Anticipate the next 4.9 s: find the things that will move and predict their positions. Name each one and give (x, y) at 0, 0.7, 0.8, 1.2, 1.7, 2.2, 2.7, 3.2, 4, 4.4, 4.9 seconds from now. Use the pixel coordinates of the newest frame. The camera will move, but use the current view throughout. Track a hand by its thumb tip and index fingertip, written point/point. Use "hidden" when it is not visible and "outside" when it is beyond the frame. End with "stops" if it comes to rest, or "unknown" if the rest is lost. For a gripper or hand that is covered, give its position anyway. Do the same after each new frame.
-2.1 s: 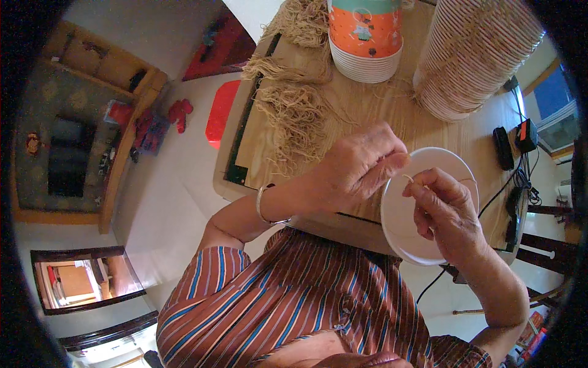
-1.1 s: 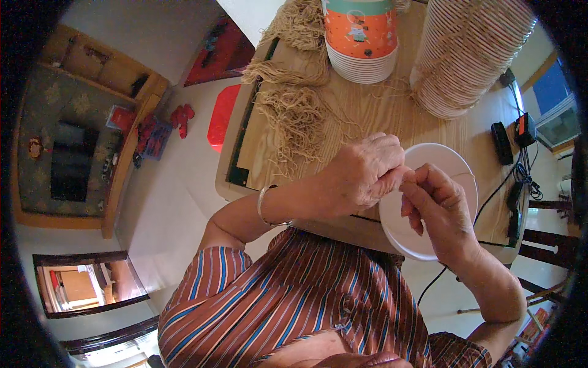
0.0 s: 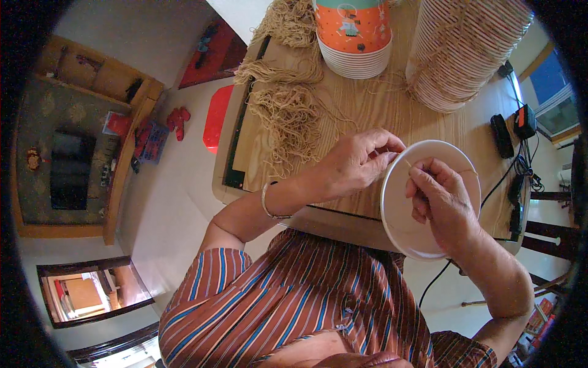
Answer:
orange paper bucket with white inside: (429, 200) (430, 202) (430, 202) (428, 201) (431, 199) (430, 197) (436, 190) (436, 189) (443, 187) (440, 196) (427, 191)
piece of tan twine: (408, 165) (407, 165) (406, 165) (401, 159) (399, 147) (439, 152) (444, 155) (426, 170) (410, 173) (406, 173) (404, 177)
left hand: (393, 158)/(402, 151) (394, 162)/(402, 154) (395, 162)/(402, 155) (393, 161)/(397, 157) (385, 128)/(390, 122) (430, 149)/(432, 145) (436, 154)/(441, 150) (414, 182)/(417, 173) (404, 184)/(404, 169) (398, 178)/(397, 168) (390, 184)/(392, 175)
right hand: (417, 169)/(413, 177) (414, 167)/(409, 172) (413, 166)/(408, 171) (410, 163)/(405, 170) (413, 170)/(412, 174) (425, 179)/(421, 153) (431, 169)/(432, 149) (428, 154)/(429, 175) (428, 163)/(412, 164) (420, 165)/(410, 162) (417, 172)/(417, 177)

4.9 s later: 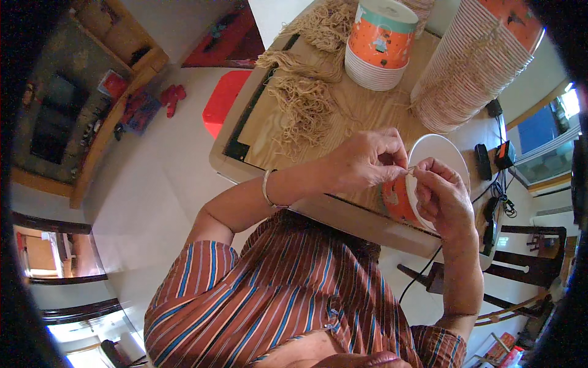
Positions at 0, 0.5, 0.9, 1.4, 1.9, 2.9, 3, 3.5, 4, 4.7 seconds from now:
piece of tan twine: (411, 170) (410, 177) (408, 179) (402, 184) (402, 182) (402, 172) stops
left hand: (398, 175)/(401, 167) (396, 180)/(401, 173) (388, 188)/(391, 181) (389, 189)/(392, 184) (393, 182)/(397, 173) (396, 178)/(399, 174) (396, 182)/(399, 177) (395, 179)/(398, 176) (395, 180)/(398, 173) (396, 185)/(396, 175)
right hand: (422, 168)/(420, 172) (421, 175)/(418, 174) (420, 176)/(412, 173) (406, 179)/(405, 181) (404, 185)/(407, 186) (406, 180)/(408, 176) (406, 179)/(409, 177) (404, 176)/(410, 179) (404, 176)/(407, 179) (405, 179)/(406, 183)

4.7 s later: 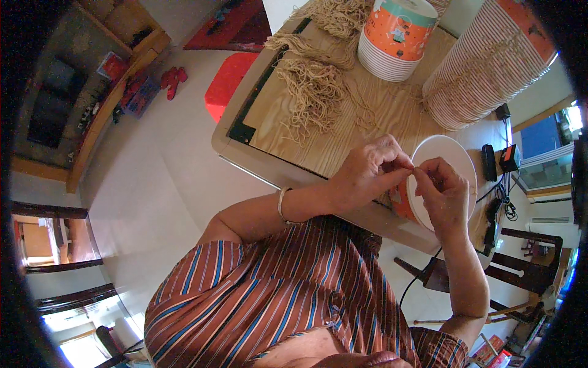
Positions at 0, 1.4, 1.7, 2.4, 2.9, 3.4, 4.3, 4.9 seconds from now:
right hand: (417, 173)/(418, 177) (418, 173)/(416, 179) (418, 173)/(415, 180) (417, 177)/(417, 174) (421, 176)/(419, 176) (430, 174)/(426, 180) (426, 171)/(424, 180) (432, 174)/(429, 180)

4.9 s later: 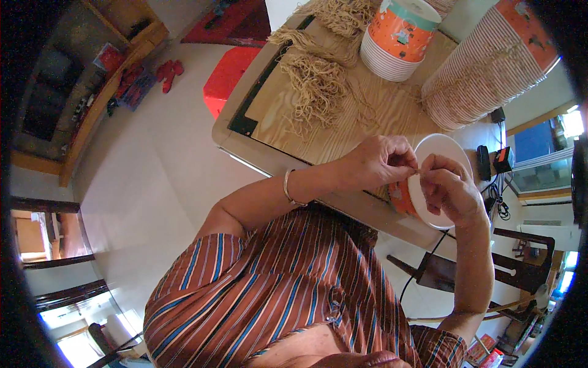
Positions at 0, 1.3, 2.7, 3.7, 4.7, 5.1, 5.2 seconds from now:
orange paper bucket with white inside: (432, 183) (431, 183) (430, 182) (430, 183) (434, 191) (426, 194) (420, 189)
piece of tan twine: (418, 171) (417, 168) (416, 167) (429, 165) (461, 148) (465, 213) (458, 206)
left hand: (410, 174)/(411, 168) (410, 174)/(411, 168) (401, 167)/(403, 160) (410, 172)/(409, 165) (414, 163)/(414, 158) (411, 151)/(408, 147) (406, 145)/(403, 143)
right hand: (431, 170)/(428, 175) (427, 164)/(425, 169) (428, 170)/(432, 177) (443, 155)/(442, 142) (491, 140)/(489, 141) (444, 161)/(440, 160) (443, 160)/(434, 157)

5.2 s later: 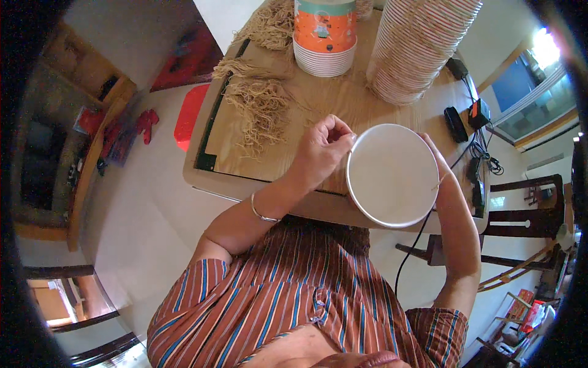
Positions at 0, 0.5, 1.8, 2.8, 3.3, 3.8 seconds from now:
right hand: (414, 139)/(405, 140) (456, 168)/(459, 161) (439, 184)/(440, 192) unknown

